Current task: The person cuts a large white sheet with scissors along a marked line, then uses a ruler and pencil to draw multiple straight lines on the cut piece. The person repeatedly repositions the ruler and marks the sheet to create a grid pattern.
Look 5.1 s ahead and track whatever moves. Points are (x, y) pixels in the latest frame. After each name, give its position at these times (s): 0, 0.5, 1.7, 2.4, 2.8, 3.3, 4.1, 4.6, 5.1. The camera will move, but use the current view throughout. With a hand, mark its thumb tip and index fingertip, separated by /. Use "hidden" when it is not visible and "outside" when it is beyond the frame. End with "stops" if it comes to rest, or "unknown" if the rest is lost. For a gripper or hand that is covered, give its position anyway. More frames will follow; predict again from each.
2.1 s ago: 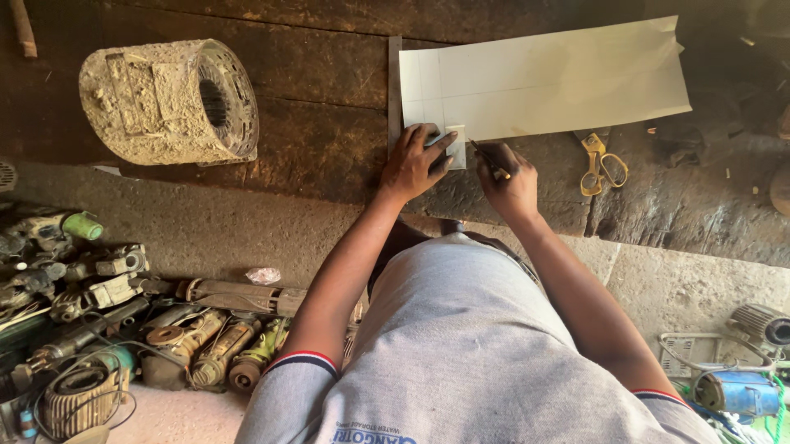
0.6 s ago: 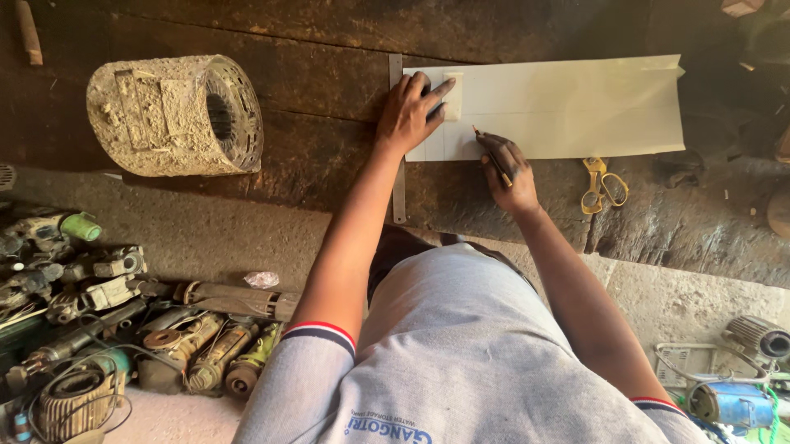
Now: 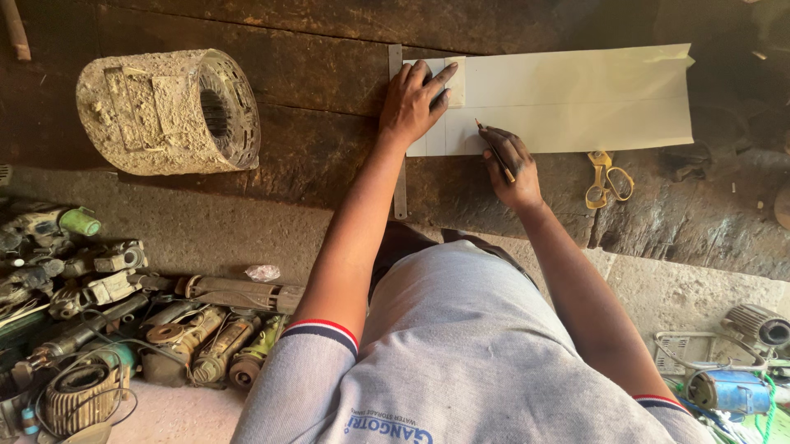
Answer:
steel ruler: (397, 131) (397, 131) (384, 148) (446, 139) (450, 138) (453, 128) stops
pencil: (496, 152) (490, 91) (501, 157) (500, 155) (500, 148) (500, 140) stops
small paper template: (456, 83) (457, 80) (561, 87) stops
left hand: (447, 93)/(454, 63) (448, 96)/(457, 61) (393, 123)/(368, 94) (451, 109)/(430, 68) (454, 151)/(444, 90) (445, 169)/(443, 80) stops
right hand: (488, 150)/(484, 131) (482, 91)/(483, 78) (485, 164)/(493, 143) (484, 165)/(492, 144) (460, 187)/(494, 136) (459, 190)/(493, 130) stops

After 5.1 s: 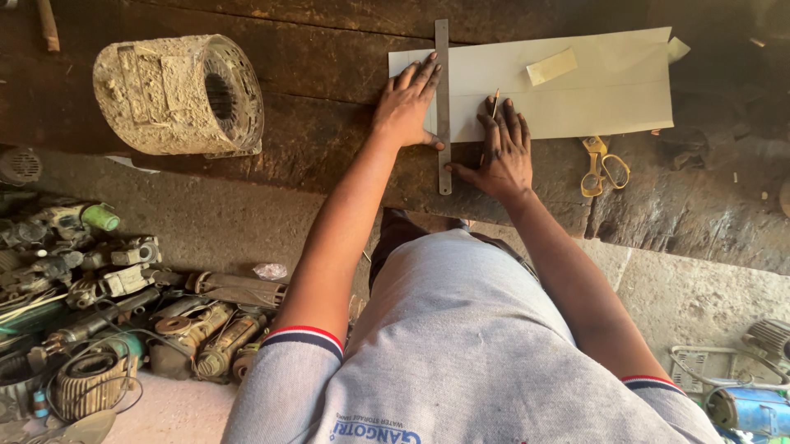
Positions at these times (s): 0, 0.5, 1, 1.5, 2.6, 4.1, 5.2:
steel ruler: (443, 107) (443, 108) (440, 110) (442, 110) (417, 131) (408, 120) (408, 120)
pencil: (490, 120) (489, 129) (481, 128) (468, 150) (515, 153) (496, 171) (492, 150)
small paper template: (552, 67) (552, 67) (552, 67) (552, 67) (501, 113) (460, 154) (455, 148)
left hand: (437, 155)/(436, 66) (436, 155)/(437, 68) (436, 156)/(434, 67) (433, 156)/(435, 69) (413, 167)/(412, 99) (456, 171)/(463, 140) (451, 170)/(460, 135)
right hand: (450, 170)/(485, 111) (451, 170)/(484, 114) (470, 127)/(467, 123) (459, 150)/(458, 133) (515, 162)/(506, 136) (486, 166)/(484, 154) (478, 142)/(478, 137)

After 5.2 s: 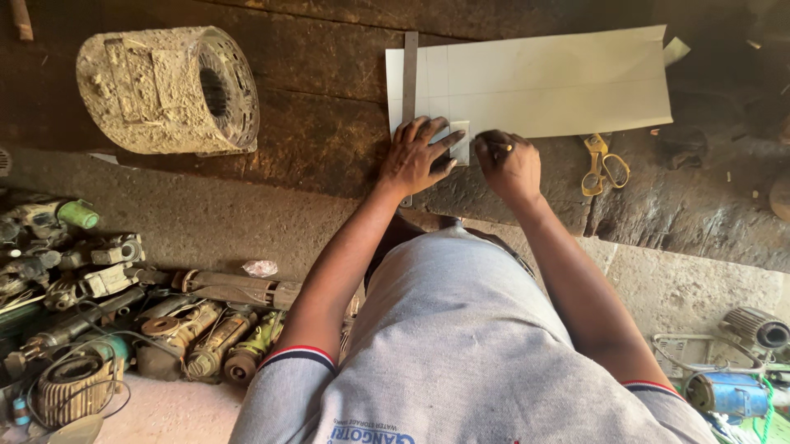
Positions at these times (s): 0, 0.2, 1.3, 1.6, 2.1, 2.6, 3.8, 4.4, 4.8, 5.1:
large white sheet: (528, 86) (528, 89) (527, 80) (526, 79) (526, 77) (528, 90) (510, 80) stops
steel ruler: (409, 115) (409, 115) (409, 115) (409, 115) (409, 115) (420, 128) (443, 98) stops
pencil: (495, 146) (498, 133) (495, 117) (486, 66) (486, 65) (483, 151) (473, 143) (477, 144) stops
small paper template: (459, 143) (459, 145) (455, 55) (455, 50) (452, 46) (502, 78) stops
left hand: (452, 166)/(462, 131) (454, 167)/(457, 129) (448, 83)/(454, 44) (447, 89)/(453, 44) (447, 84)/(452, 43) (416, 134)/(419, 97) (443, 139)/(437, 56) stops
right hand: (481, 138)/(481, 132) (488, 126)/(485, 118) (486, 113)/(485, 102) (476, 59)/(474, 47) (472, 60)/(471, 48) (473, 152)/(474, 129) (454, 163)/(465, 127) (457, 164)/(470, 127) stops

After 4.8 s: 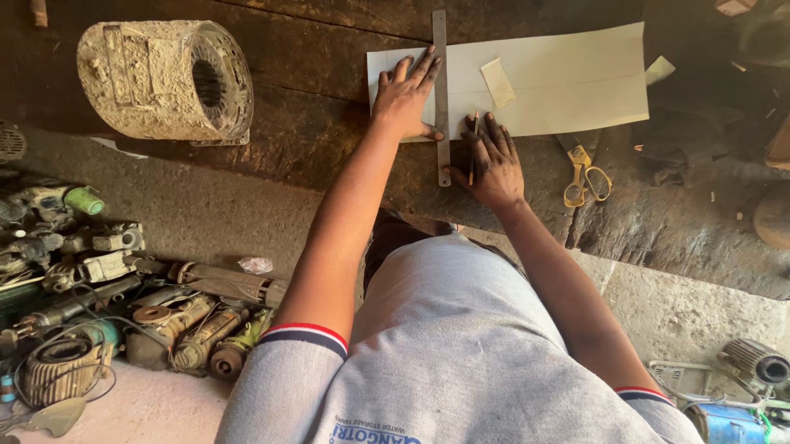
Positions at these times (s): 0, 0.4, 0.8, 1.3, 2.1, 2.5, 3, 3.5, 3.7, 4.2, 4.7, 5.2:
large white sheet: (507, 86) (508, 86) (509, 86) (506, 89) (503, 89) (501, 90) (501, 106) (490, 109) stops
steel ruler: (442, 99) (442, 98) (443, 98) (442, 99) (442, 99) (443, 99) (401, 122) (389, 130) stops
pencil: (474, 148) (475, 147) (475, 147) (485, 145) (458, 74) (481, 178) (492, 180) (465, 196) (479, 188) (486, 193) (471, 178) (474, 174)
small paper template: (497, 83) (497, 83) (497, 83) (497, 83) (497, 83) (497, 83) (470, 150) (445, 173) stops
left hand: (437, 145)/(436, 58) (439, 145)/(437, 57) (439, 146)/(437, 58) (436, 147)/(436, 59) (434, 147)/(437, 63) (438, 147)/(437, 58) (399, 159)/(429, 135) (443, 181)/(448, 158) stops
right hand: (449, 169)/(467, 131) (448, 169)/(467, 132) (449, 169)/(468, 132) (477, 139)/(469, 126) (446, 71)/(446, 49) (468, 177)/(461, 154) (482, 184)/(473, 157) (460, 208)/(455, 189) (469, 197)/(468, 178) (479, 189)/(477, 175) (462, 174)/(461, 163) (467, 169)/(465, 160)

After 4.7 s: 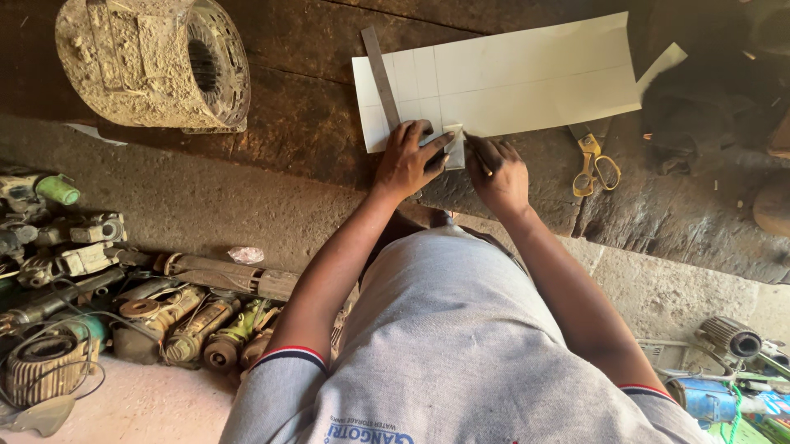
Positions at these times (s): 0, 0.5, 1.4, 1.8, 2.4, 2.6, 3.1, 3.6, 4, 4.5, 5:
steel ruler: (390, 111) (390, 111) (390, 111) (390, 111) (390, 111) (390, 111) (390, 111) (422, 123) (440, 97) stops
pencil: (479, 155) (482, 151) (487, 122) (484, 119) (476, 79) (470, 59) (463, 69) (486, 143) (481, 138) stops
small paper template: (454, 147) (453, 149) (445, 74) (443, 63) (442, 59) (443, 61) (442, 58) (515, 77) stops
left hand: (447, 159)/(452, 132) (445, 160)/(453, 131) (442, 86)/(442, 56) (437, 75)/(439, 47) (437, 73)/(438, 43) (435, 77)/(437, 41) (433, 75)/(440, 41) (425, 144)/(419, 97) (445, 129)/(432, 64) (440, 140)/(432, 62) (440, 142)/(431, 62)
right hand: (470, 151)/(469, 139) (475, 146)/(473, 137) (481, 118)/(479, 108) (479, 115)/(476, 104) (469, 73)/(467, 63) (462, 57)/(460, 45) (457, 71)/(453, 54) (470, 157)/(474, 132) (452, 174)/(471, 126) stops

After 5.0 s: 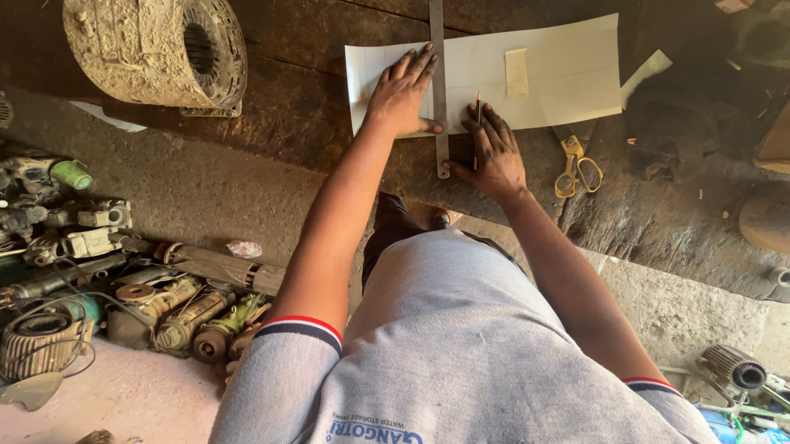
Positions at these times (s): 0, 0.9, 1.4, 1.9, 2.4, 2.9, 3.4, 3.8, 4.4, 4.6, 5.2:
steel ruler: (439, 89) (439, 91) (435, 93) (430, 94) (430, 91) (403, 109) (408, 105) stops
pencil: (476, 131) (476, 132) (463, 128) (449, 88) (469, 168) (480, 167) (476, 173) (494, 165) (482, 153) (481, 150) (497, 130)
small paper template: (516, 73) (516, 73) (516, 73) (516, 73) (516, 73) (459, 142) (457, 148) (457, 147) (458, 144) (458, 144) (456, 77)
left hand: (437, 138)/(433, 57) (436, 140)/(432, 56) (434, 140)/(430, 55) (430, 142)/(425, 61) (430, 140)/(428, 57) (398, 136)/(403, 88) (453, 163)/(458, 135) (453, 161)/(456, 132) (452, 158)/(458, 129) (451, 162)/(460, 130) (452, 86)/(455, 54)
right hand: (448, 165)/(468, 121) (445, 166)/(468, 119) (465, 135)/(458, 108) (447, 101)/(444, 68) (469, 173)/(456, 150) (476, 179)/(466, 149) (466, 183)/(464, 159) (488, 171)/(492, 149) (477, 152)/(474, 139) (477, 150)/(474, 139) (489, 135)/(487, 114)

